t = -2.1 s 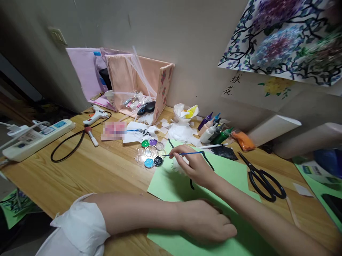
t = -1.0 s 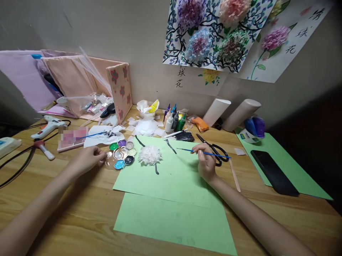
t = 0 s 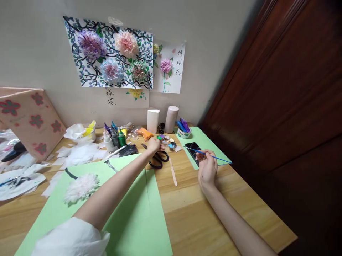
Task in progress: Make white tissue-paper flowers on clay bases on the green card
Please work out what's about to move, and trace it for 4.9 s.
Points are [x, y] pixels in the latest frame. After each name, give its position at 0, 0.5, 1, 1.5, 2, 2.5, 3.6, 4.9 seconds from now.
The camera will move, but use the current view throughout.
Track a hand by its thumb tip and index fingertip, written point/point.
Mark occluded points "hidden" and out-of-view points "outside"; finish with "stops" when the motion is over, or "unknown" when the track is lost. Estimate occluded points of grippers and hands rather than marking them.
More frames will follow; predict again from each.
blue paintbrush: [208, 155] [192, 164] [116, 175] [112, 187] [113, 186] [114, 188] [130, 148] [140, 138]
left hand: [165, 138]/[163, 138] [143, 155]/[145, 155] [103, 248]/[99, 245] [102, 242]/[100, 242] [102, 241]/[101, 241] [102, 242]/[101, 242] [104, 231]/[112, 219] [81, 145]/[82, 141]
right hand: [207, 153]/[205, 153] [188, 161]/[185, 160] [111, 174]/[108, 179] [106, 190]/[101, 196] [106, 190]/[101, 196] [107, 192]/[102, 198] [126, 154]/[121, 154] [135, 144]/[135, 142]

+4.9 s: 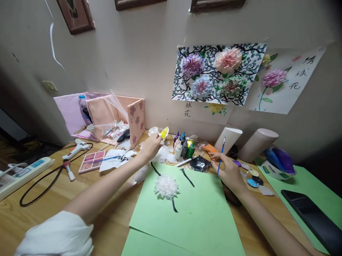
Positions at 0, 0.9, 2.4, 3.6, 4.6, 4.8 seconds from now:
blue paintbrush: [221, 156] [208, 158] [193, 143] [213, 176] [317, 203] [318, 203]
green card with white tissue flower: [182, 203] [182, 203] [182, 203] [182, 207] [263, 236] [261, 229]
white sculpting stick: [183, 163] [183, 163] [182, 160] [181, 152] stops
left hand: [161, 144]/[162, 140] [183, 155]/[179, 149] [175, 146]/[170, 138] [173, 152]/[172, 149] [159, 183]/[156, 166] [163, 175]/[159, 161]
right hand: [212, 161]/[212, 159] [199, 164]/[201, 160] [186, 147]/[189, 145] [204, 180]/[209, 174] [286, 198]/[310, 204] [290, 199]/[315, 205]

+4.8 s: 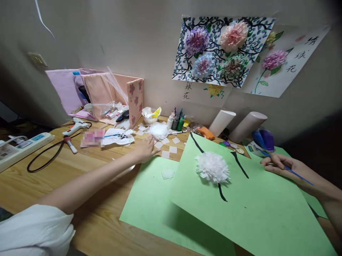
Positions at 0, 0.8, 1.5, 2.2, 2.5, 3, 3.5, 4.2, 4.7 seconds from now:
blue paintbrush: [285, 167] [237, 155] [208, 140] [200, 146] [199, 148] [202, 150] [195, 167] [195, 172] [203, 153]
green card with white tissue flower: [238, 190] [202, 189] [177, 167] stops
right hand: [264, 165]/[282, 170] [224, 157]/[235, 156] [199, 139]/[199, 141] [212, 139]/[201, 145] [194, 145]/[193, 146] [197, 146]/[194, 146] [190, 163]/[183, 171] [187, 168]/[180, 173] [197, 149]/[192, 154]

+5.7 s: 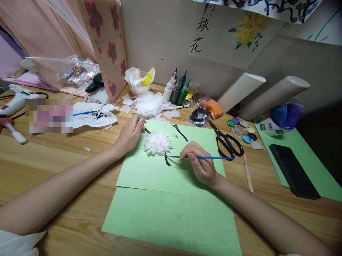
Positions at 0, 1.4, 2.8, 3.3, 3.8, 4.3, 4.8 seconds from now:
blue paintbrush: [200, 157] [263, 143] [243, 138] [252, 142] [255, 143] [255, 137] [259, 133]
left hand: [143, 119]/[145, 125] [140, 117]/[142, 121] stops
right hand: [191, 154]/[183, 162] [256, 137]/[249, 134] [241, 149]/[244, 155] [253, 152]/[255, 157] [251, 149]/[255, 154] [245, 143]/[246, 146] [241, 136]/[240, 140]

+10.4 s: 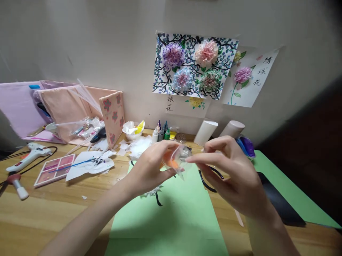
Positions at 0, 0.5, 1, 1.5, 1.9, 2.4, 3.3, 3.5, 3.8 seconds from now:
bag of orange clay: [173, 159] [173, 167] [176, 158] [164, 153] [122, 167] [119, 166] stops
small piece of orange clay: hidden hidden hidden [232, 130] [172, 199] [164, 208] [167, 198] [171, 192] [177, 188]
left hand: [182, 169]/[182, 148] [186, 176]/[188, 157] [184, 167]/[183, 158] [171, 163]/[171, 161] [129, 166]/[128, 163] [126, 165]/[125, 163] stops
right hand: [197, 163]/[188, 156] [180, 165]/[180, 169] [180, 162]/[176, 158] [220, 133]/[217, 133] [169, 201]/[173, 200] [169, 208]/[163, 207] [175, 202]/[164, 197] [176, 192]/[166, 190] [177, 187]/[173, 190]

